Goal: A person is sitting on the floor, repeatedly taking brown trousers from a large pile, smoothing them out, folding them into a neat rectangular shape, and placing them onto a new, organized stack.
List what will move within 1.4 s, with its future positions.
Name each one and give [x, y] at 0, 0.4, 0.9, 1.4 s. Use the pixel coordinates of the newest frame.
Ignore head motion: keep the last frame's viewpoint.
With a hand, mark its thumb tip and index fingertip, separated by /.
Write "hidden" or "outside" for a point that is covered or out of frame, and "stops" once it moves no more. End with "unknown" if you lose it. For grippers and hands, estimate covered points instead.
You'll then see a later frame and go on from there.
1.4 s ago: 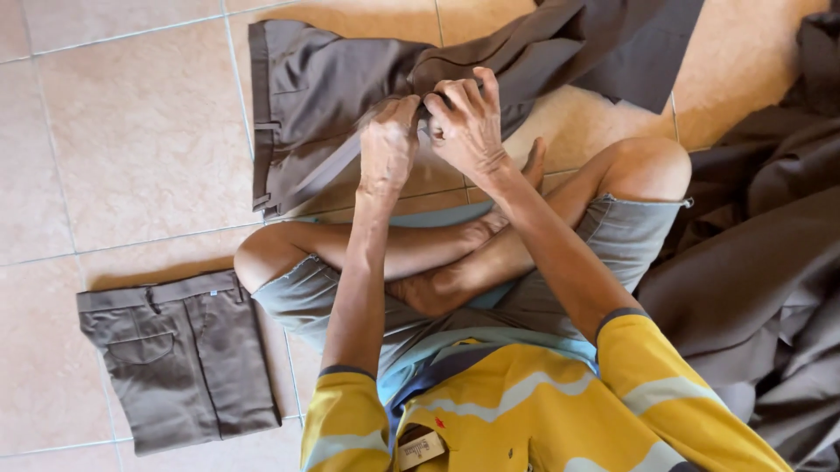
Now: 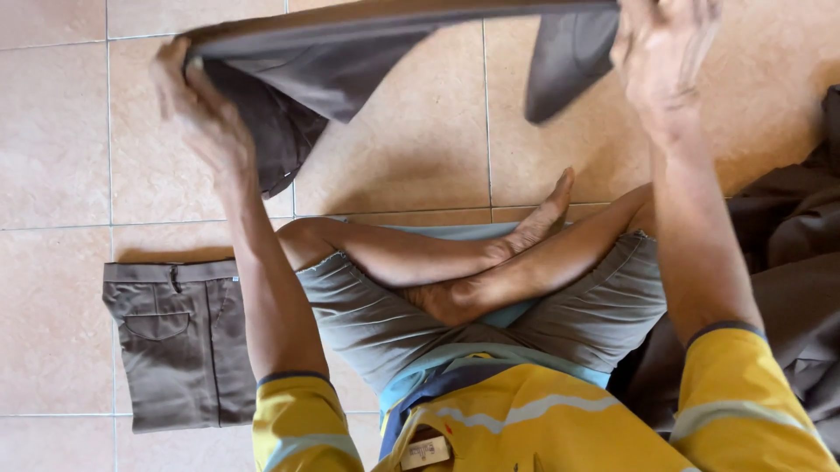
brown trousers: [374, 46] [407, 119] [400, 116] [400, 115]
left hand: [186, 63]/[189, 45] [277, 199]/[277, 191] [350, 173]/[329, 157] [369, 175]/[330, 148]
right hand: [632, 5]/[625, 7] [520, 158]/[516, 159] [551, 117]/[559, 119] [558, 135]/[583, 122]

